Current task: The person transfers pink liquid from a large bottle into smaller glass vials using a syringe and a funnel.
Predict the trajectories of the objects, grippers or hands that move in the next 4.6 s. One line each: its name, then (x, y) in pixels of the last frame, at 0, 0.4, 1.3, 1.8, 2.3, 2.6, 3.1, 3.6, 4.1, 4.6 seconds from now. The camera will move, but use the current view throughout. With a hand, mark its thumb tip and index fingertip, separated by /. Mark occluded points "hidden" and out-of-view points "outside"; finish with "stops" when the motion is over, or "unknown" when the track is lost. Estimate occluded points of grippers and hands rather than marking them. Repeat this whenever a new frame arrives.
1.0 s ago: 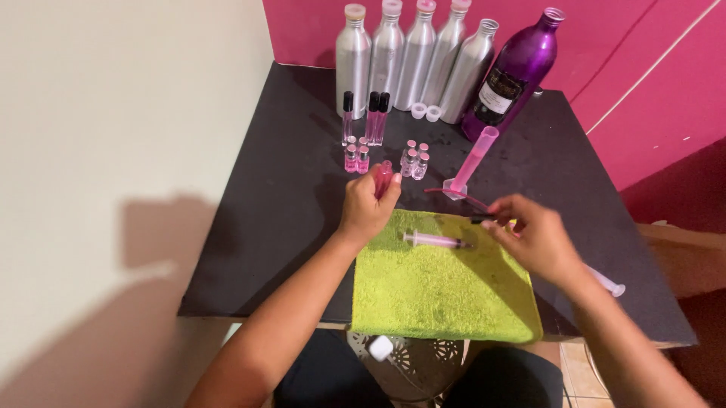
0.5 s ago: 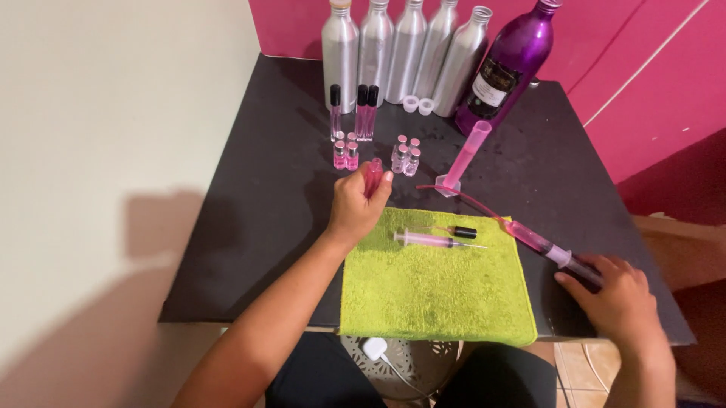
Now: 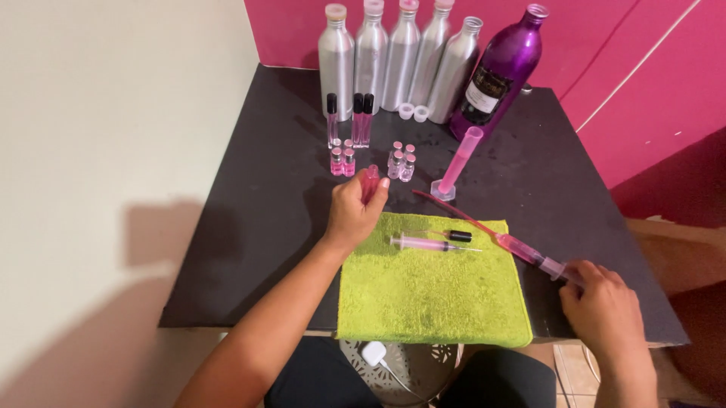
small glass bottle of pink liquid: (369, 184) (371, 183) (382, 193) (383, 192) (387, 193) (388, 193) (385, 192) (382, 188) (385, 186) (386, 195)
large syringe with tube: (533, 257) (540, 254) (590, 218) (591, 217) (572, 206) (547, 193) (514, 176) (509, 168) (515, 177) (528, 176)
left hand: (385, 181)/(365, 202) (386, 181)/(371, 202) (396, 191)/(383, 205) (398, 191)/(383, 205) (401, 193)/(385, 207) (402, 194)/(388, 206) (403, 196)/(383, 209) (374, 190)/(398, 196) (375, 186)/(396, 198) (367, 183)/(386, 209)
right hand: (572, 290)/(568, 269) (587, 286)/(590, 273) (652, 248)/(653, 227) (658, 249)/(655, 228) (631, 234)/(627, 224) (601, 213)/(613, 204) (568, 190)/(603, 190) (562, 178)/(610, 187) (560, 195)/(597, 182) (559, 192)/(598, 185)

